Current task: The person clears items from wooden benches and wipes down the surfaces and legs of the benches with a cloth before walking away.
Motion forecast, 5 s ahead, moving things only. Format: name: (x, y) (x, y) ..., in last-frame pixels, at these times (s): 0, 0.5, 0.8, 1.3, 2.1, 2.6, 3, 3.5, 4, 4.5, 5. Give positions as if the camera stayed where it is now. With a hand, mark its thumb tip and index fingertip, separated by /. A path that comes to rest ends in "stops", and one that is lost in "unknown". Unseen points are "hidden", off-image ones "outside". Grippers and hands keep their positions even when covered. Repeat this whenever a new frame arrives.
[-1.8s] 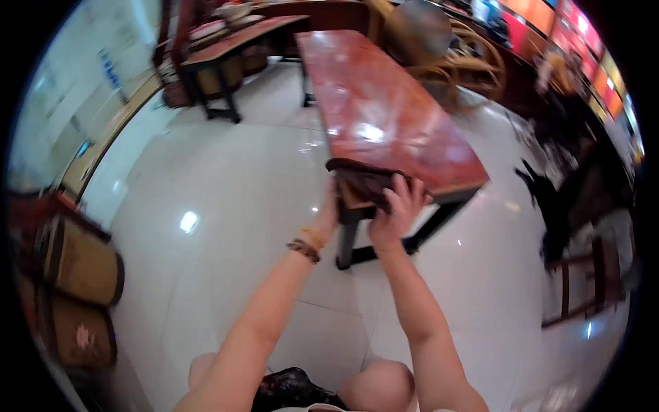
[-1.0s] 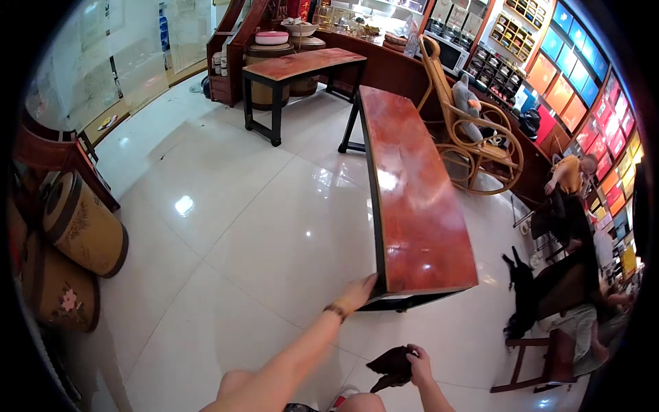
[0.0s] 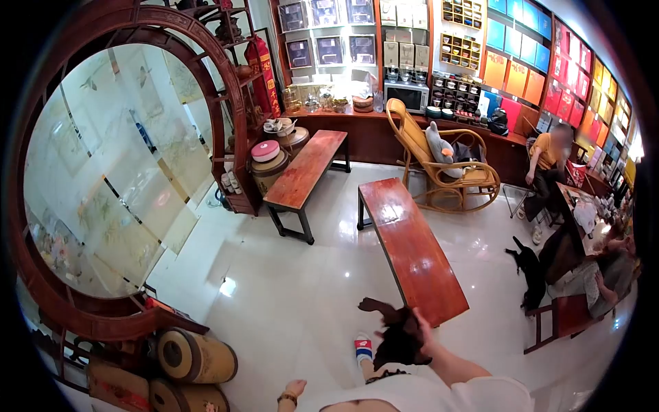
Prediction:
dark brown cleaning cloth: (396, 332) (349, 258) (303, 189) (283, 169) (292, 183) (304, 143) (278, 177) (301, 145) (306, 150) (320, 127) (334, 127)
left hand: (305, 382)/(302, 383) (267, 343)/(265, 348) (249, 322)/(248, 328) (239, 228)/(239, 233) (270, 196)/(262, 197) (276, 195)/(266, 191) (273, 197)/(268, 198) (277, 180)/(272, 176) (300, 162)/(297, 155) (303, 154)/(298, 150) (303, 155)/(298, 150)
right hand: (417, 309)/(395, 309) (333, 260)/(335, 255) (283, 172)/(284, 171) (307, 184)/(307, 180) (286, 196)/(281, 192) (306, 153)/(309, 147) (274, 188)/(272, 185) (302, 158)/(305, 152) (304, 162)/(304, 158) (314, 132)/(315, 129) (338, 130)/(343, 131)

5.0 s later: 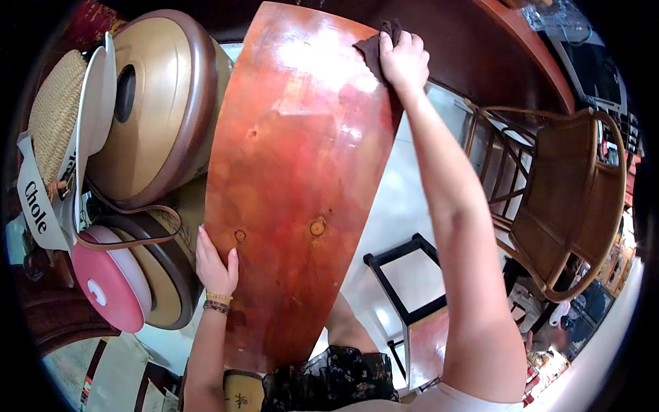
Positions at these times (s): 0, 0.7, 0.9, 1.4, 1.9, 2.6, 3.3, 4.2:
dark brown cleaning cloth: (383, 54) (288, 299) (319, 126) (389, 111) (314, 356) (316, 389) (364, 405) (356, 408)
red wooden bench with dark stain: (291, 191) (291, 191) (291, 191) (291, 191) (291, 191) (265, 233) (305, 314) (337, 331)
left hand: (231, 249)/(200, 228) (229, 249)/(200, 229) (230, 250)/(200, 229) (229, 248)/(201, 229) (247, 338)/(224, 331) (239, 362)/(234, 350) (320, 408)/(318, 401) (308, 367)/(310, 362)
right hand: (381, 37)/(400, 38) (291, 314)/(267, 307) (303, 136)/(296, 100) (395, 79)/(404, 86) (304, 341)/(317, 329) (309, 373)/(310, 362) (361, 397)/(362, 388) (351, 397)/(360, 396)

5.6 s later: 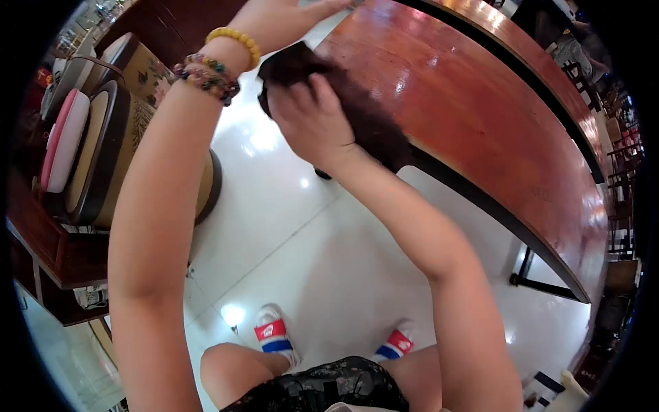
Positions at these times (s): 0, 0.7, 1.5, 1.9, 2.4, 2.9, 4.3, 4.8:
dark brown cleaning cloth: (335, 105) (331, 142) (371, 196) (391, 224) (489, 191) (584, 295) hidden (517, 260)
left hand: (341, 4)/outside (390, 79)/(406, 70) (401, 89)/(383, 60) (392, 73)/(391, 54) (356, 69)/(360, 52) (565, 237)/(591, 214) (555, 266)/(580, 247) (552, 261)/(579, 244)
right hand: (292, 114)/(283, 91) (345, 119)/(335, 112) (334, 153)/(332, 151) (398, 210)/(392, 204) (484, 215)/(485, 201) (576, 294)/(581, 296) (531, 234)/(535, 232) (516, 266)/(519, 265)

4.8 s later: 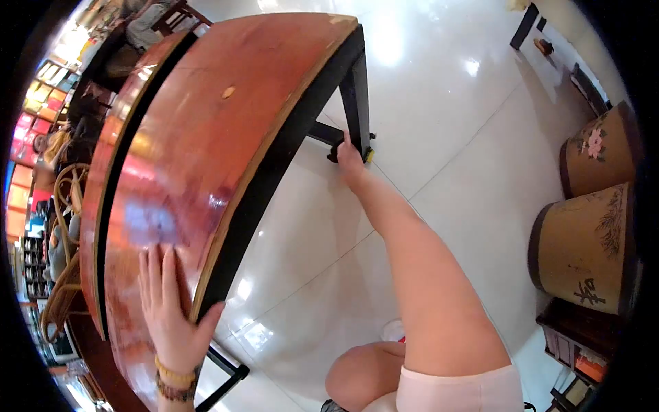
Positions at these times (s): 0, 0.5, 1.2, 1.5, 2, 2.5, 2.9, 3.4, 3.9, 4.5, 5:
dark brown cleaning cloth: (338, 152) (348, 262) (106, 309) (113, 356) (111, 349) (149, 337) (177, 328) (114, 348) (124, 180) (230, 48) (271, 107)
red wooden bench with dark stain: (180, 196) (180, 196) (180, 196) (180, 196) (180, 196) (199, 329) (173, 340) (138, 316) (139, 205) (132, 104) (124, 86)
left hand: (215, 306)/(166, 251) (241, 409)/(218, 406) (159, 408)/(147, 406) (152, 404)/(138, 401) (151, 399)/(142, 395) (122, 366)/(134, 370) (122, 367)/(136, 370) (130, 372)/(143, 376) (105, 311)/(103, 314) (135, 144)/(136, 157) (135, 144)/(135, 159)
right hand: (345, 154)/(347, 145) (352, 243)/(342, 233) (108, 329)/(106, 310) (120, 374)/(112, 364) (107, 358)/(116, 353) (144, 342)/(152, 344) (173, 328)/(178, 325) (111, 344)/(119, 345) (117, 175)/(134, 174) (221, 43)/(236, 50) (268, 105)/(276, 109)

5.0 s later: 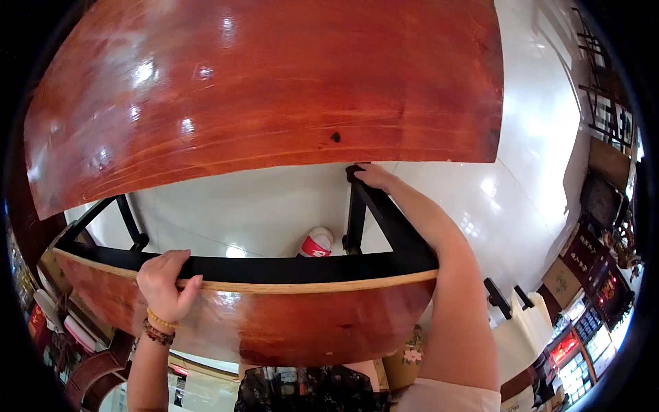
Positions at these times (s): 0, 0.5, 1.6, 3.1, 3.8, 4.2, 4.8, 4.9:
dark brown cleaning cloth: (355, 173) (450, 284) outside outside outside outside (375, 388) (365, 383)
red wooden bench with dark stain: (252, 319) (232, 297) (193, 254) (193, 254) (193, 254) (193, 254) (193, 254) (233, 260)
left hand: (201, 275)/(185, 254) (193, 283)/(173, 266) outside (239, 410)/(235, 406) (227, 407)/(223, 404) (210, 411)/(209, 404) (173, 397)/(165, 380) (159, 366)/(154, 348)
right hand: (355, 175)/(355, 174) (461, 284)/(447, 267) outside unknown

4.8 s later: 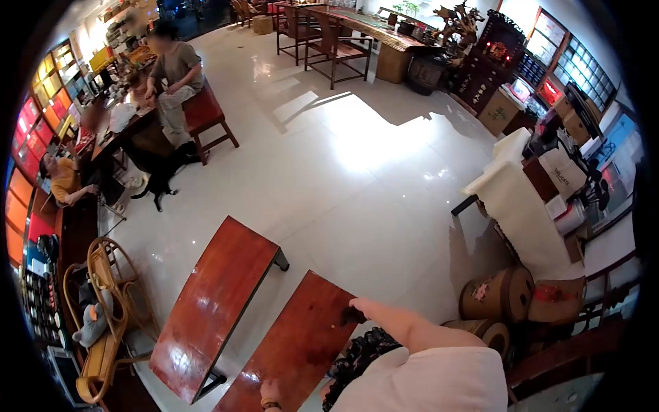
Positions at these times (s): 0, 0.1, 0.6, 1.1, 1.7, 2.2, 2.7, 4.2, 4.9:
dark brown cleaning cloth: (352, 315) (354, 320) (344, 338) (339, 329) (328, 319) (326, 317) (410, 357) hidden (322, 321)
red wooden bench with dark stain: (288, 355) (293, 350) (306, 359) (302, 354) (297, 344) (275, 339) (265, 326) stops
left hand: (276, 380)/(273, 379) (265, 370)/(263, 369) (247, 350)/(248, 358) (246, 341)/(247, 348) (240, 345)/(235, 347) (278, 383)/(270, 376) (277, 371)/(269, 364) outside outside
right hand: (349, 305)/(349, 308) (349, 310)/(350, 312) (339, 324)/(342, 330) (334, 314)/(340, 316) (322, 303)/(328, 305) (321, 308)/(330, 310) (409, 348)/(412, 349) (313, 312)/(313, 308) (312, 328)/(313, 325)

